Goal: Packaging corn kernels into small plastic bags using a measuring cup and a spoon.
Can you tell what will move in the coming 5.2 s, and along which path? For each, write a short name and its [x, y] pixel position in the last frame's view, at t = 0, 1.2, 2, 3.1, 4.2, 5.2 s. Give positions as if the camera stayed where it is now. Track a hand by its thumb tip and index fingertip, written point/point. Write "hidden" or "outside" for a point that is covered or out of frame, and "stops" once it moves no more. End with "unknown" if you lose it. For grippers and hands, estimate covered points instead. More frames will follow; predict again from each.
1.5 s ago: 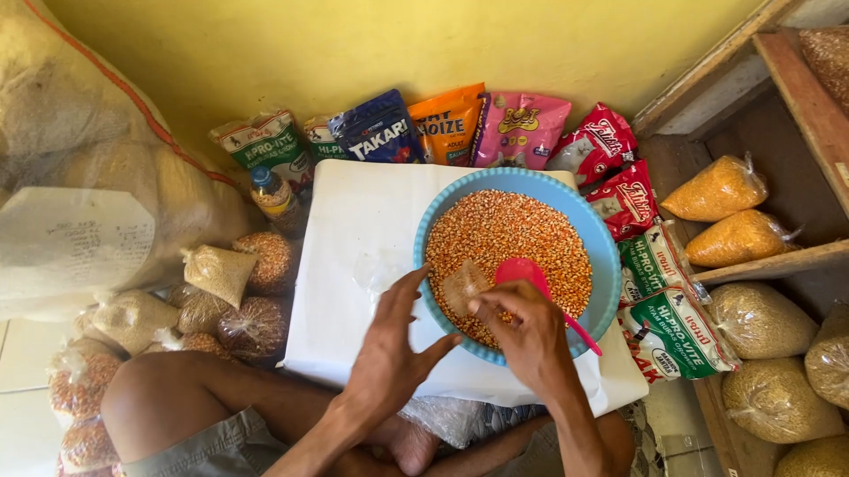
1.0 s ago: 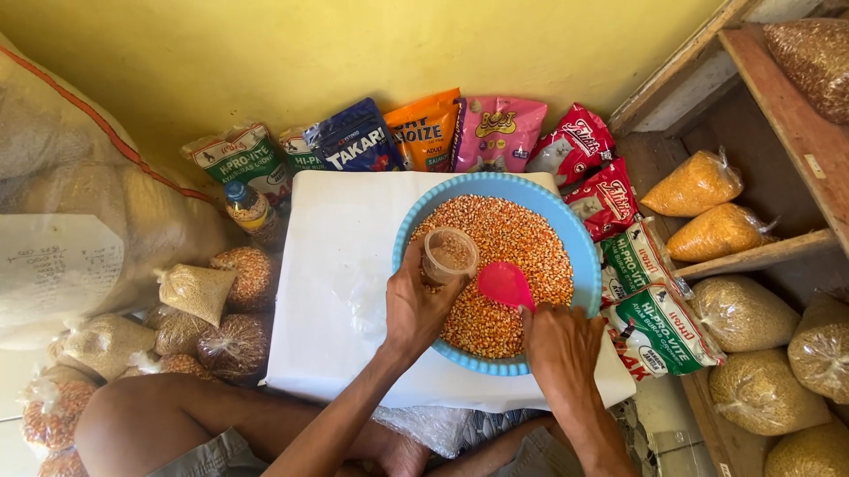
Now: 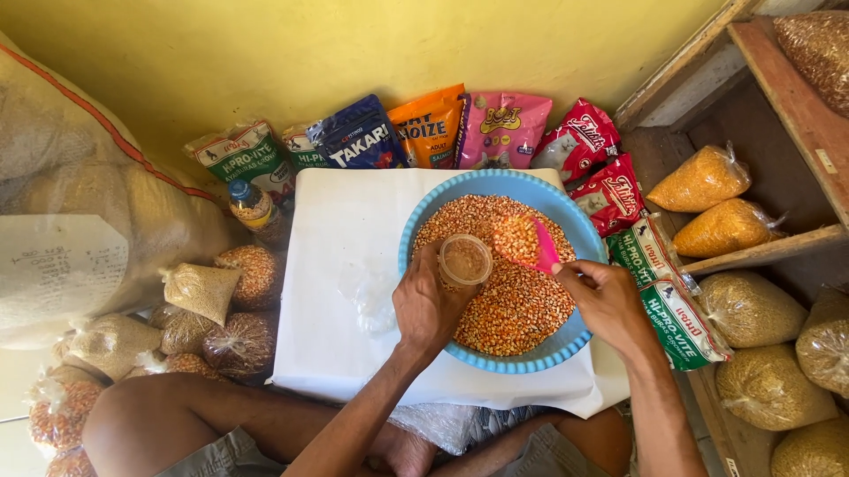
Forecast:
pink plastic spoon: [543, 254] [518, 250] [525, 266] [514, 255] [534, 259] [520, 271]
right hand: [564, 278]/[554, 285] [537, 274]/[546, 271] [547, 288]/[541, 296] [535, 285]/[541, 280] [559, 288]/[553, 294] [546, 307]/[554, 287]

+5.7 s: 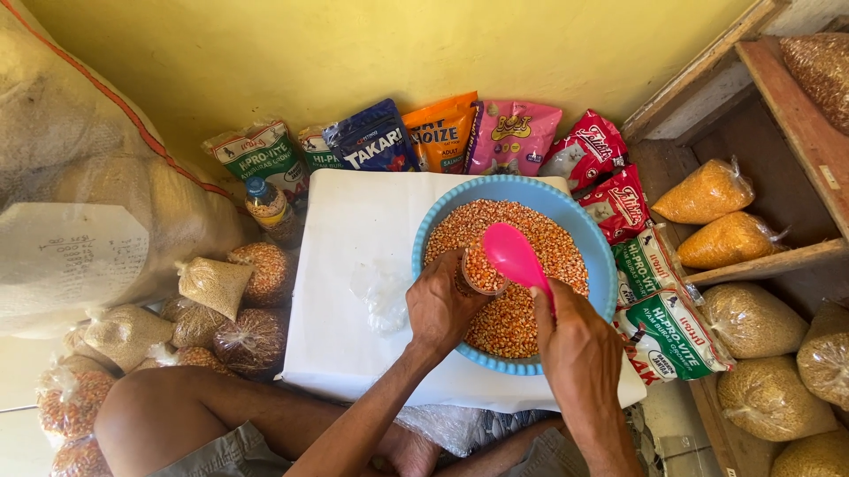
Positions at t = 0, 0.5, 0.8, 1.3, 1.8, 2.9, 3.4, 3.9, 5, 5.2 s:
clear plastic measuring cup: [483, 270] [484, 270] [480, 267] [482, 269] [473, 271] [483, 326] [435, 406] [410, 384] [400, 377] [400, 376]
pink plastic spoon: [521, 262] [529, 251] [532, 270] [536, 258] [508, 271] [521, 296] stops
small clear plastic bag: [381, 293] [381, 293] [381, 293] [381, 293] [381, 293] [381, 293] [381, 293] [388, 330] [373, 336] [374, 334]
left hand: [496, 289]/[463, 254] [491, 291]/[464, 252] [495, 289]/[463, 249] [495, 289]/[464, 248] [494, 290]/[463, 249] [484, 360]/[487, 306] [386, 379]/[373, 340] [371, 350]/[374, 334] [370, 359]/[376, 357] [364, 356]/[372, 356]
right hand: [544, 300]/[551, 282] [550, 284]/[557, 274] [554, 308]/[563, 294] [559, 296]/[567, 287] [531, 307]/[530, 309] [466, 377]/[500, 291] [422, 442]/[445, 371] [395, 413]/[419, 357] [389, 404]/[409, 352] [388, 399]/[407, 350]

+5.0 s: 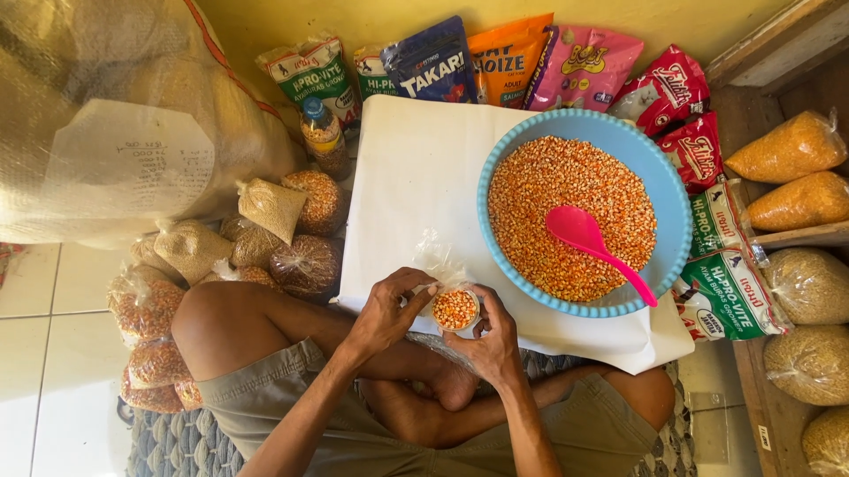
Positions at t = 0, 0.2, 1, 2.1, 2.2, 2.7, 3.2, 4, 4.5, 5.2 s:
clear plastic measuring cup: [456, 310] [460, 307] [456, 297] [447, 287] [444, 284] [438, 275] [434, 270] [496, 250] [552, 180] [553, 190]
pink plastic spoon: [590, 240] [590, 240] [590, 240] [590, 240] [590, 240] [590, 240] [590, 240] [590, 240] [611, 204] [638, 200]
left hand: [434, 287]/[439, 287] [427, 284]/[434, 286] [428, 287]/[426, 282] [429, 272]/[426, 271] [428, 268]/[427, 270] [422, 259]/[424, 265] [422, 260]/[425, 263] [530, 282]/[512, 241] [579, 199]/[539, 163] [565, 210]/[536, 173]
right hand: [445, 334]/[467, 287] [447, 328]/[468, 283] [440, 321]/[464, 272] [439, 307]/[457, 261] [438, 304]/[454, 254] [436, 297]/[439, 247] [445, 289]/[437, 237] [496, 296]/[539, 245] [622, 219]/[630, 233] [660, 225]/[645, 241]

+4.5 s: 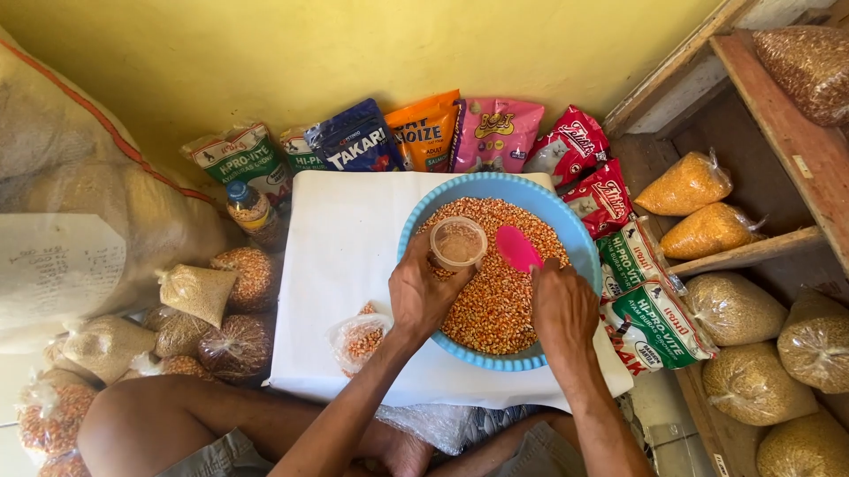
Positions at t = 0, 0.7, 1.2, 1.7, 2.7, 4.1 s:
clear plastic measuring cup: [456, 246] [462, 254] [471, 262] [469, 258] [463, 257] [460, 254]
pink plastic spoon: [525, 256] [543, 254] [521, 254] [529, 237] [536, 252] [509, 277]
left hand: [481, 263]/[444, 231] [475, 271]/[445, 238] [476, 283]/[454, 245] [480, 278]/[450, 243] [474, 278]/[446, 241] [475, 272]/[442, 236]
right hand: [535, 270]/[546, 282] [562, 276]/[554, 291] [542, 274]/[544, 287] [549, 253]/[557, 267] [560, 277]/[553, 297] [524, 295]/[528, 316]

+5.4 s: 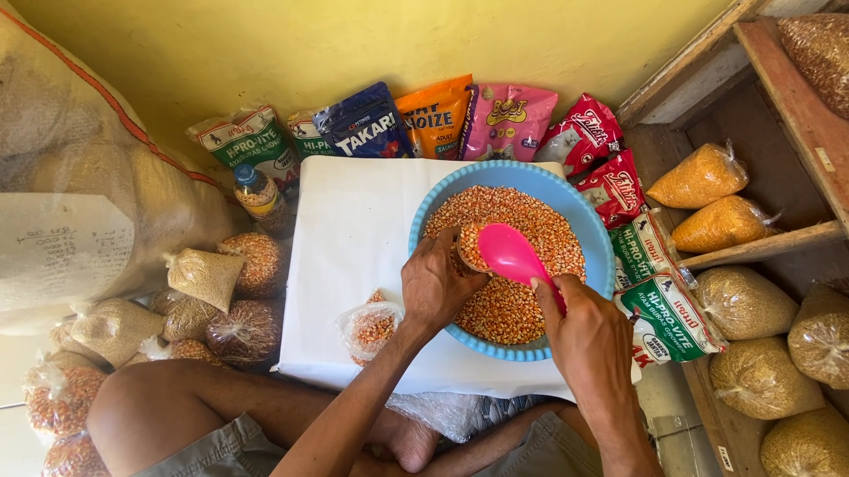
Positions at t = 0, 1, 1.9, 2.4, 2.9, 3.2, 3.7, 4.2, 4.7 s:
clear plastic measuring cup: [475, 248] [484, 258] [481, 256] [470, 258] [481, 255] [482, 281] [422, 375] [382, 354] [383, 344]
pink plastic spoon: [520, 261] [510, 235] [523, 247] [504, 257] [519, 274] stops
left hand: [483, 278]/[457, 230] [490, 277]/[470, 237] [489, 275]/[466, 236] [490, 276]/[465, 238] [488, 280]/[466, 236] [481, 319]/[479, 256] [382, 413]/[406, 340] [360, 320]/[362, 307] [369, 333]/[369, 316]
right hand: [543, 290]/[554, 290] [533, 255]/[538, 271] [542, 270]/[550, 283] [532, 275]/[536, 314] [532, 284]/[541, 304] [486, 330]/[512, 251] [403, 410]/[435, 334] [368, 388]/[389, 328] [373, 375]/[396, 310]

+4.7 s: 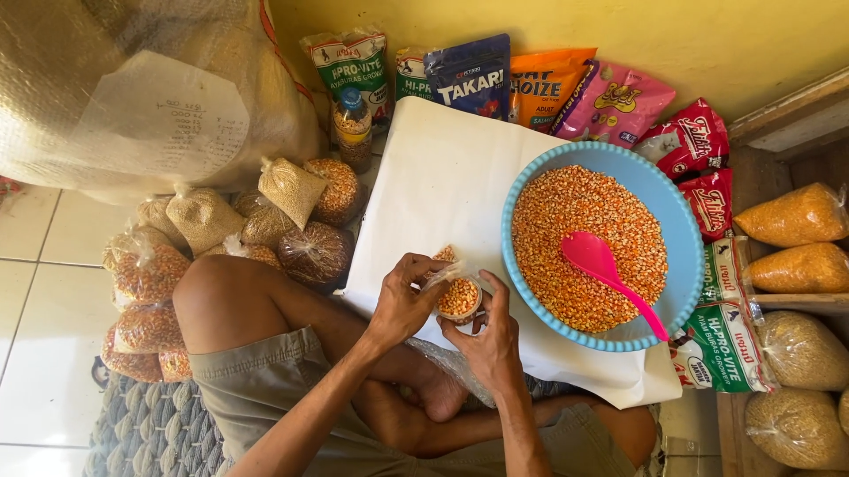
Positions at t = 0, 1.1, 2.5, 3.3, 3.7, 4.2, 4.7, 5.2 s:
clear plastic measuring cup: [459, 299] [456, 296] [449, 283] [485, 301] [504, 310] [580, 215] [589, 215] [591, 223]
pink plastic spoon: [602, 268] [602, 268] [602, 268] [602, 268] [602, 268] [602, 266] [587, 260] [664, 257]
left hand: [447, 285]/[449, 269] [441, 284]/[442, 270] [436, 262]/[441, 259] [442, 245]/[445, 244] [524, 373]/[507, 274] [602, 241]/[582, 190] [622, 235]/[584, 191] [602, 243]/[578, 199]
right hand: [441, 327]/[481, 270] [444, 327]/[472, 277] [442, 312]/[463, 260] [466, 339]/[499, 287] [474, 338]/[533, 298] [616, 284]/[620, 311] [601, 266]/[599, 286] [684, 288]/[666, 304]

